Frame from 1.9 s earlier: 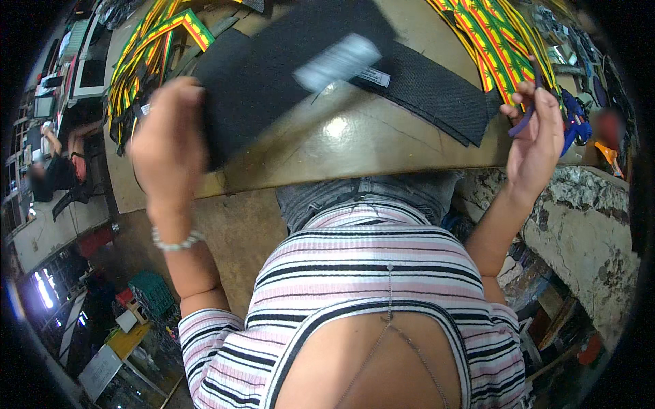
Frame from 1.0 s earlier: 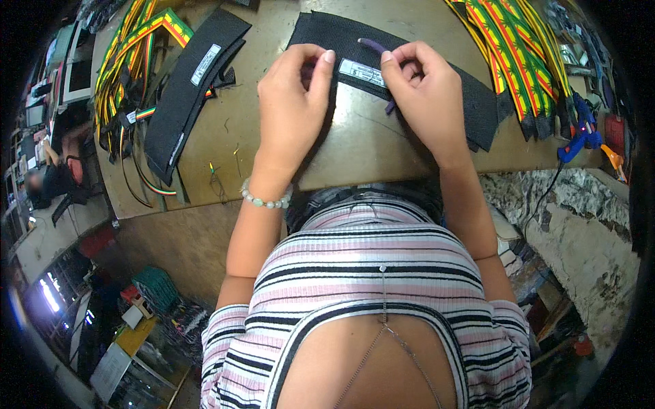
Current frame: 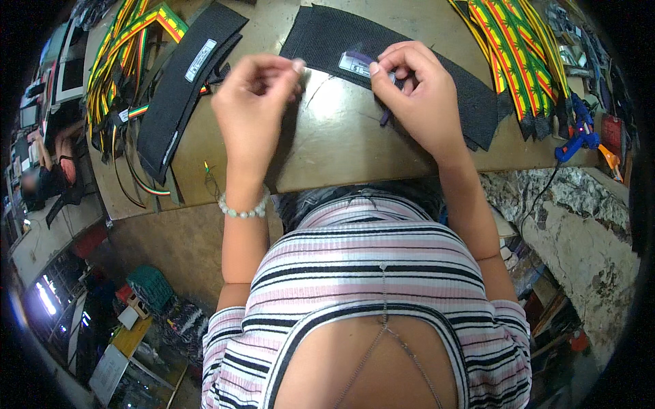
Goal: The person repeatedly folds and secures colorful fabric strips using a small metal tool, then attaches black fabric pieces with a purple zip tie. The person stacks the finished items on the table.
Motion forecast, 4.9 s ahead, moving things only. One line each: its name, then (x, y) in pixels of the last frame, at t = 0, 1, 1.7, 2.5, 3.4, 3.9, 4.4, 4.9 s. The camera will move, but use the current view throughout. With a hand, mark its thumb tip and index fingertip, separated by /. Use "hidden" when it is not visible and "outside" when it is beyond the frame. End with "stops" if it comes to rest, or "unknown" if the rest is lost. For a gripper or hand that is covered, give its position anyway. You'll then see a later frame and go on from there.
purple curved stick with glowing tip: (383, 80) (414, 62) (460, 121) (447, 128) (498, 123) (476, 128) (461, 136) (461, 132)
left hand: (299, 64)/(289, 63) (292, 82)/(283, 84) (416, 118)/(408, 103) (412, 111)/(401, 103) (401, 111)/(397, 114) (429, 125)/(437, 113) (411, 120)/(416, 110) (420, 123)/(422, 114)
right hand: (372, 73)/(384, 72) (410, 55)/(405, 52) (454, 121)/(456, 120) (443, 127)/(452, 125) (487, 117)/(485, 116) (474, 121)/(470, 118) (459, 134)/(463, 134) (461, 130)/(463, 128)

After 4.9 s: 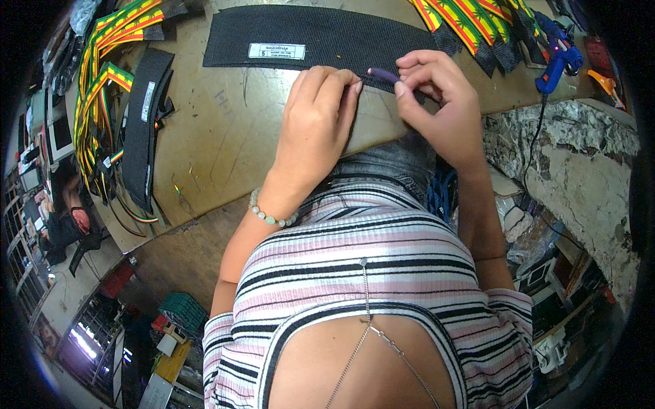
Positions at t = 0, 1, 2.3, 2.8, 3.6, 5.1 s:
purple curved stick with glowing tip: (404, 88) (419, 74) (379, 22) (374, 31) (350, 43) (268, 93)
black fabric strip with white label: (323, 39) (334, 37) (300, 65) (290, 70) stops
left hand: (354, 93)/(351, 83) (254, 53)/(263, 35) (316, 47)/(311, 24) (307, 10)/(299, 14) (292, 34)/(290, 25) (219, 89)/(215, 92)
right hand: (403, 86)/(405, 83) (413, 65)/(412, 63) (372, 7)/(377, 9) (362, 22)/(371, 26) (337, 39)/(351, 40) (256, 89)/(269, 82)

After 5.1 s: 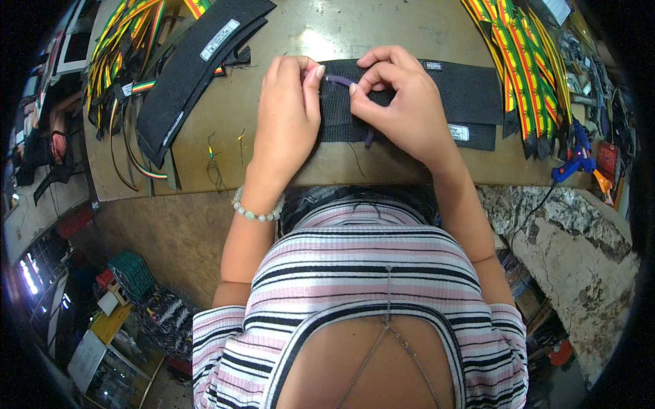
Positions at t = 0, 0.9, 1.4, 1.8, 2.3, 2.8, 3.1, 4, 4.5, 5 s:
purple curved stick with glowing tip: (363, 97) (380, 64) (385, 57) (528, 103) (473, 95) (446, 129) (438, 144) (443, 140) (398, 139) (400, 138)
black fabric strip with white label: (420, 92) (420, 92) (420, 92) (392, 79) (204, 67) stops
left hand: (316, 68)/(305, 67) (270, 144)/(242, 112) (207, 192)/(198, 178) (248, 76)/(256, 50) (327, 100)/(333, 79) (395, 107)/(398, 96) (393, 115)/(389, 102) (358, 133)/(355, 125) (353, 145)/(353, 116) (351, 127)/(345, 120)
right hand: (355, 87)/(367, 87) (369, 54)/(370, 56) (380, 50)/(381, 50) (541, 89)/(532, 80) (469, 86)/(467, 87) (439, 120)/(443, 124) (431, 144)/(442, 141) (437, 133)/(444, 137) (396, 134)/(402, 135) (393, 137)/(401, 137)

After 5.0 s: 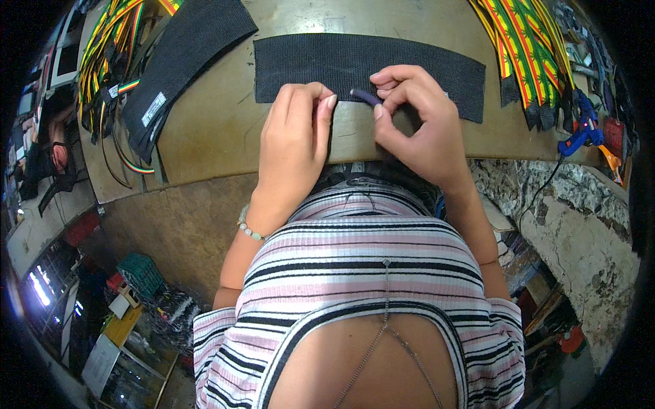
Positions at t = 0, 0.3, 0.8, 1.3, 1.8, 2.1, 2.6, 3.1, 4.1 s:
purple curved stick with glowing tip: (387, 110) (375, 118) (387, 109) (380, 111) (355, 116) (385, 102) (492, 112) (546, 136) (413, 55)
black fabric strip with white label: (368, 66) (368, 66) (368, 66) (368, 66) (368, 66) (368, 66) (368, 66) (380, 142) (339, 78)
left hand: (332, 102)/(325, 96) (324, 101)/(317, 96) (327, 111)/(327, 87) (307, 99)/(305, 91) (309, 107)/(306, 101) (303, 110)/(300, 104) (220, 198)/(203, 168) (291, 168)/(297, 152) (371, 50)/(363, 43)
right hand: (379, 110)/(387, 109) (374, 116)/(383, 115) (380, 109)/(389, 107) (372, 111)/(382, 110) (356, 117)/(370, 114) (385, 97)/(392, 98) (495, 113)/(493, 107) (549, 136)/(540, 126) (408, 46)/(406, 50)

